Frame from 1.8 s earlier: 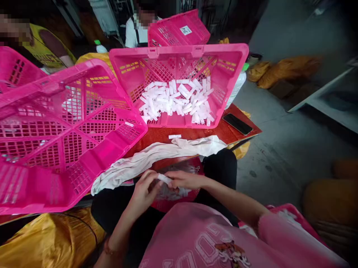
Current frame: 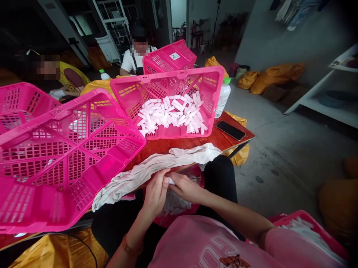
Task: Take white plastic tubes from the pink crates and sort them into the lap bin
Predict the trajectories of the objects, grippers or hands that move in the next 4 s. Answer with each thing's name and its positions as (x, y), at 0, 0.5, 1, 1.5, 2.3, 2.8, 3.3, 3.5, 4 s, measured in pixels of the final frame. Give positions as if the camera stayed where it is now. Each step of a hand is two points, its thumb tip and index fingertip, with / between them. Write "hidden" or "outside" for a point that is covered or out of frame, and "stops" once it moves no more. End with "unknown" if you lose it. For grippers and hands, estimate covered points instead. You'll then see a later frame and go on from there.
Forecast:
white plastic tube: (171, 181) (165, 179) (165, 185) (166, 187) (175, 206) (176, 210) (178, 211) (175, 205) (175, 210)
left hand: (163, 179)/(167, 173) (160, 179)/(160, 189) (160, 181)/(160, 192) (162, 186)/(164, 197) (170, 206)/(171, 208) (171, 210)/(171, 214) (173, 208)/(173, 213) (170, 207)/(171, 209) (169, 208)/(170, 213)
right hand: (168, 186)/(167, 184) (168, 181)/(167, 181) (170, 184)/(166, 179) (171, 188)/(168, 187) (174, 199)/(172, 203) (174, 204)/(174, 208) (175, 208)/(177, 207) (175, 200)/(171, 204) (173, 207)/(176, 208)

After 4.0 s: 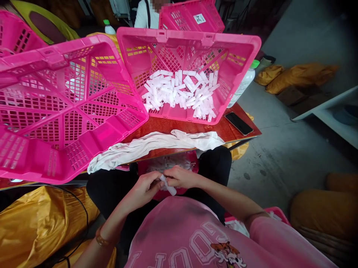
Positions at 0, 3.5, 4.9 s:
white plastic tube: (168, 185) hidden (130, 267)
left hand: (164, 182)/(164, 186) (8, 213)/(2, 215) outside/(134, 260)
right hand: (167, 183)/(170, 184) (123, 103)/(133, 85) outside

